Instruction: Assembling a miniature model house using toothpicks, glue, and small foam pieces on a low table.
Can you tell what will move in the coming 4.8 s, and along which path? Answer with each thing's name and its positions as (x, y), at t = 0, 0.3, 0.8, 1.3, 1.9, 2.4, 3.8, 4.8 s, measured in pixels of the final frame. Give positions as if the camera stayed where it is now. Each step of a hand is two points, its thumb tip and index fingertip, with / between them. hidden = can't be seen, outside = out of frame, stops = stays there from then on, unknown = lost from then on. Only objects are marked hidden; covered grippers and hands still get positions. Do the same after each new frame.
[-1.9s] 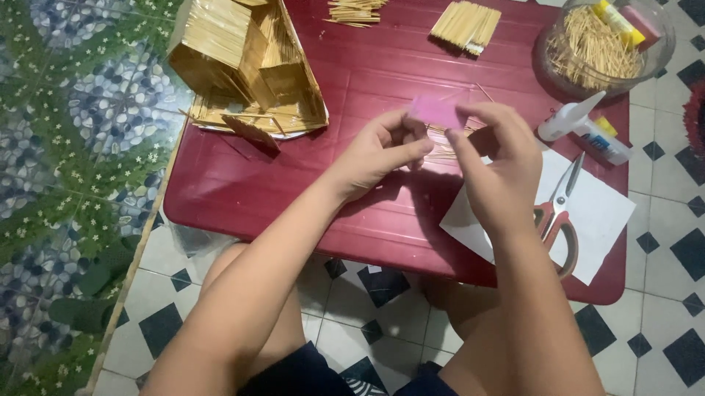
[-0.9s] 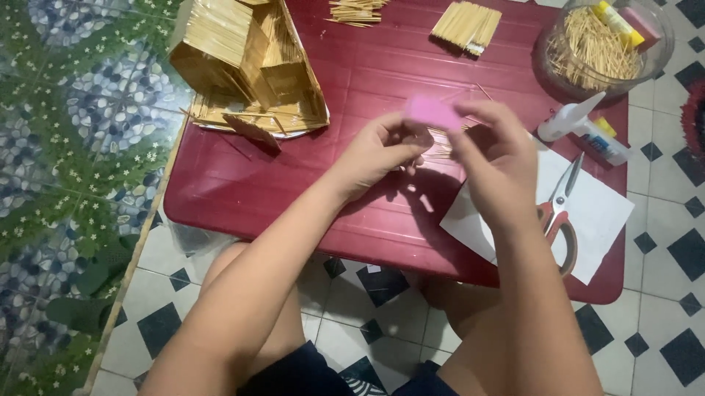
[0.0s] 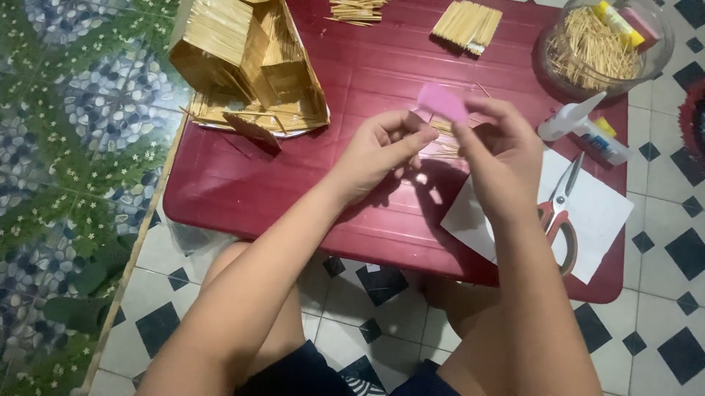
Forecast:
pink foam block: (443, 103) (430, 113) (456, 96) (445, 105) (459, 93) (442, 103) (448, 100) (458, 94)
right hand: (458, 128)/(469, 100) (452, 131)/(462, 105) (466, 121)/(477, 96) (455, 128)/(466, 102) (470, 119)/(483, 94) (452, 127)/(462, 101) (458, 126)/(470, 102) (467, 122)/(479, 98)

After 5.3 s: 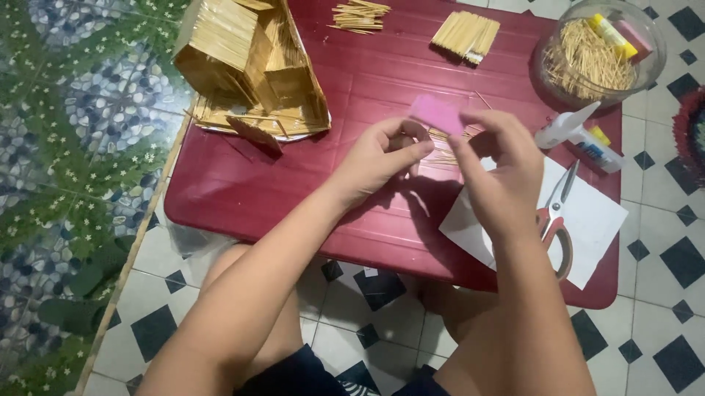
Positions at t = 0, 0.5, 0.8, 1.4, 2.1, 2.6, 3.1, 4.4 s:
pink foam block: (437, 114) (446, 108) (429, 117) (442, 108) (454, 102) (434, 117) (437, 114) (448, 103)

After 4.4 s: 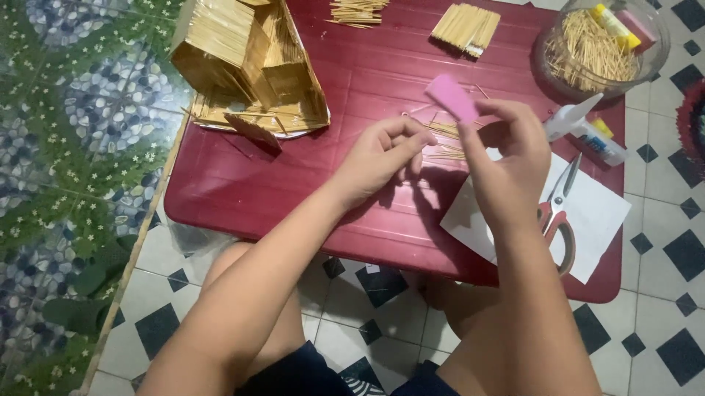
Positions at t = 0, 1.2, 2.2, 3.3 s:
pink foam block: (452, 98) (432, 113) (469, 95) (464, 95)
right hand: (461, 125)/(475, 102) (448, 134)/(464, 110) (474, 121)/(489, 100) (472, 122)/(487, 101)

